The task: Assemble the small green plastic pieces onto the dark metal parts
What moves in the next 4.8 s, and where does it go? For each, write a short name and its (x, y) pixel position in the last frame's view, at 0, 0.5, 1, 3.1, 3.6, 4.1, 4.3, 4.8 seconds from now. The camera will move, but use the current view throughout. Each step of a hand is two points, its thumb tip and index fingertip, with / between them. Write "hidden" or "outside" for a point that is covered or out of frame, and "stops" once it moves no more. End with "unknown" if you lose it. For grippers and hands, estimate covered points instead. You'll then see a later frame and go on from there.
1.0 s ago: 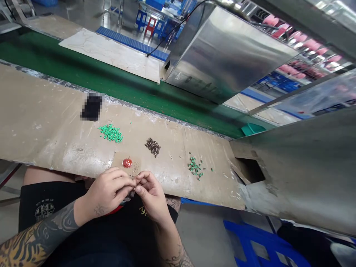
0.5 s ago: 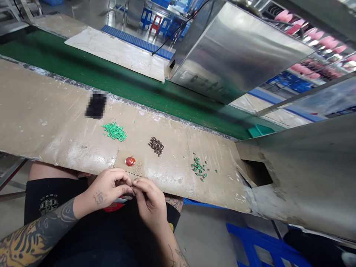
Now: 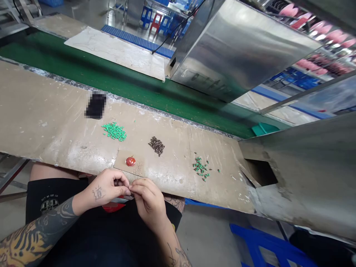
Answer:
small dark metal part: (131, 188) (131, 188) (131, 191) (155, 168) (140, 169) (134, 166) (134, 166) (139, 165)
right hand: (135, 190)/(126, 190) (134, 189)/(127, 188) (135, 189)/(131, 194) (155, 171)/(155, 172) (143, 169)/(139, 170) (138, 165)/(134, 165) (138, 164)/(134, 166) (141, 163)/(139, 165)

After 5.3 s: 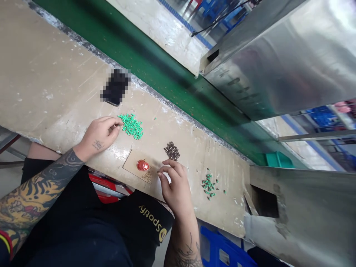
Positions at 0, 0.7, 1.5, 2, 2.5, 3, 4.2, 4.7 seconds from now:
small dark metal part: (158, 173) (157, 217) (151, 219) (148, 221) (153, 218) (153, 221) hidden hidden
small green plastic piece: (121, 125) (149, 210) (149, 217) (147, 220) (151, 216) (151, 219) hidden hidden
small dark metal part: hidden hidden hidden hidden hidden hidden (174, 162) (172, 176)
left hand: (118, 129)/(123, 127) (150, 209)/(148, 210) (151, 216)/(148, 218) (148, 215)/(142, 221) (150, 213)/(146, 215) (150, 214)/(148, 221) outside (154, 208)/(161, 216)
right hand: (161, 172)/(158, 173) (159, 215)/(159, 221) (152, 218)/(152, 224) (150, 218)/(150, 229) (153, 219)/(154, 222) (154, 221)/(154, 225) (175, 164)/(173, 162) (172, 176)/(169, 177)

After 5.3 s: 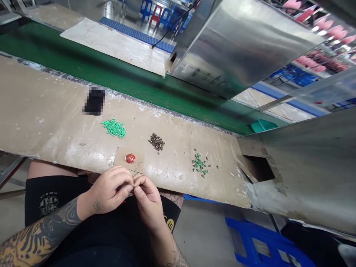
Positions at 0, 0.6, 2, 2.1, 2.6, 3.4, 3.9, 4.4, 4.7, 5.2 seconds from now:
small dark metal part: (134, 186) (135, 190) (143, 171) (140, 168) (136, 164) (137, 164) (139, 163) (137, 179) (136, 189) (135, 194)
small green plastic piece: hidden hidden hidden hidden (104, 127) (107, 129) (106, 131) (129, 174) (132, 186) (133, 192)
left hand: (131, 186)/(131, 191) (134, 188)/(133, 193) (110, 135)/(107, 135) (109, 135)/(107, 136) (102, 131)/(102, 131) (103, 130)/(107, 128) (104, 134)/(107, 132) (124, 173)/(125, 175) (127, 184)/(125, 191) (128, 189)/(125, 199)
right hand: (135, 188)/(134, 190) (135, 189)/(136, 192) (144, 171)/(143, 172) (142, 168)/(140, 169) (138, 161)/(134, 163) (138, 159)/(135, 162) (142, 162)/(139, 165) (139, 178)/(137, 180) (139, 188)/(137, 191) (136, 191)/(135, 196)

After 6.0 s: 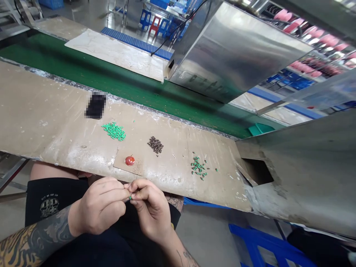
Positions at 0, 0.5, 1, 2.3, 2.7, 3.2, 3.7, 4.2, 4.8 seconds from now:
small dark metal part: (131, 198) (165, 177) (182, 166) stops
small green plastic piece: (130, 198) (164, 177) (182, 166) stops
small dark metal part: (157, 156) (157, 156) (157, 153) (146, 175) (138, 185) (134, 185) (136, 188) (135, 188) (136, 180)
right hand: (134, 197)/(133, 202) (177, 170)/(177, 165) (160, 157)/(155, 154) (148, 175)/(148, 174) (140, 188)/(140, 185) (138, 189)/(131, 187) (140, 190)/(137, 195) (138, 191)/(136, 193) (144, 186)/(140, 185)

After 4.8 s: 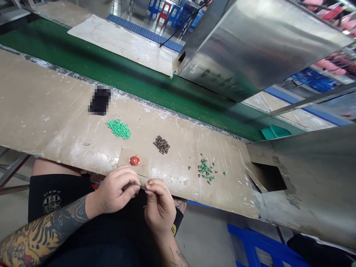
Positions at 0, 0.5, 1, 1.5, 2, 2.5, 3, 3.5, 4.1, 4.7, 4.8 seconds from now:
small dark metal part: (145, 188) (150, 169) (139, 163) (138, 161) (140, 174) (139, 191) (140, 197) (138, 197) (136, 197) (182, 158) (182, 158)
small green plastic piece: hidden hidden hidden (116, 132) (125, 167) (132, 188) (136, 197) (135, 196) (135, 196) (182, 158) (182, 158)
left hand: (137, 181)/(138, 184) (120, 136)/(116, 137) (117, 136)/(116, 139) (115, 134)/(118, 134) (127, 168)/(128, 167) (134, 187)/(131, 188) (138, 195)/(135, 194) (137, 195)/(135, 194) (138, 195)/(133, 199) (114, 147)/(115, 145) (115, 148)/(116, 146)
right hand: (150, 189)/(146, 189) (154, 169)/(150, 170) (145, 162)/(139, 163) (144, 162)/(137, 161) (144, 173)/(140, 176) (144, 189)/(140, 193) (145, 194)/(140, 198) (140, 193)/(137, 199) (139, 195)/(137, 202) (184, 164)/(181, 159) (174, 159)/(170, 155)

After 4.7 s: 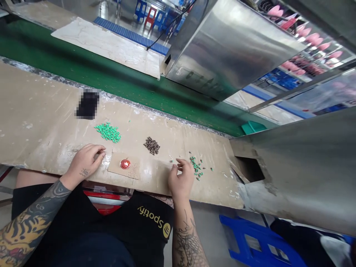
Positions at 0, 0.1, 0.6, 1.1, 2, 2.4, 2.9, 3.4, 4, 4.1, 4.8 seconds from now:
small dark metal part: hidden hidden hidden (149, 152) (152, 160) (151, 163) (135, 190) (132, 195) (131, 198) (131, 199) (129, 194)
left hand: (103, 152)/(104, 150) (104, 153)/(106, 151) (103, 153)/(106, 152) (101, 153)/(104, 153) (105, 161)/(108, 162) (126, 187)/(128, 191) (131, 190)/(134, 192) (127, 191)/(129, 197) (127, 196)/(130, 203) (127, 198)/(130, 205) (124, 193)/(125, 199)
right hand: (173, 164)/(171, 159) (164, 159)/(160, 156) (152, 153)/(148, 152) (154, 156)/(148, 154) (154, 162)/(150, 162) (152, 164)/(151, 163) (138, 192)/(136, 194) (135, 195)/(132, 201) (132, 198)/(132, 203) (133, 198)/(133, 205) (132, 195)/(129, 195)

